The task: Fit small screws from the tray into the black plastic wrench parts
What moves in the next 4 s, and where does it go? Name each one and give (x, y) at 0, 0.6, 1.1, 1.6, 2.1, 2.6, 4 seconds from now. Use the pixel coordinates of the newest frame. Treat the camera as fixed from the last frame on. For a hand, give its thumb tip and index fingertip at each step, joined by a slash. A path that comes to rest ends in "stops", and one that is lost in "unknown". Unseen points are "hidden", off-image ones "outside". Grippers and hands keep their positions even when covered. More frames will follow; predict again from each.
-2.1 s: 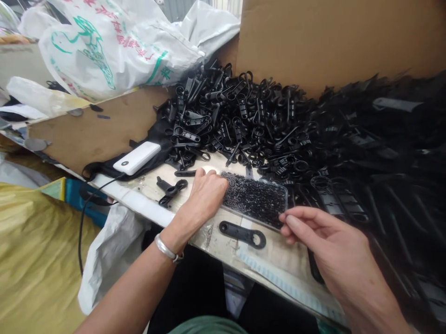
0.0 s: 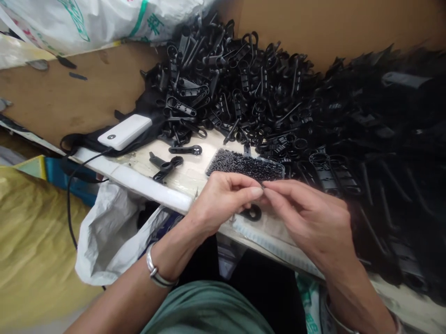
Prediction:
black plastic wrench part with ring end: (246, 212) (246, 212) (241, 208) (245, 214) (256, 213) (260, 215) (262, 216)
small dark screw: (263, 187) (262, 194) (271, 199) (272, 216) (271, 218) (271, 217) hidden
left hand: (266, 191)/(266, 192) (265, 193)/(266, 195) (236, 210)/(239, 209) (237, 223)/(241, 221) (255, 211)/(256, 215) (256, 210)/(259, 218) (249, 215)/(261, 221)
right hand: (272, 192)/(263, 188) (269, 193)/(259, 190) (277, 200)/(272, 197) (278, 219)/(274, 219) (278, 222)/(274, 221) (278, 222)/(273, 219) (276, 222)/(268, 219)

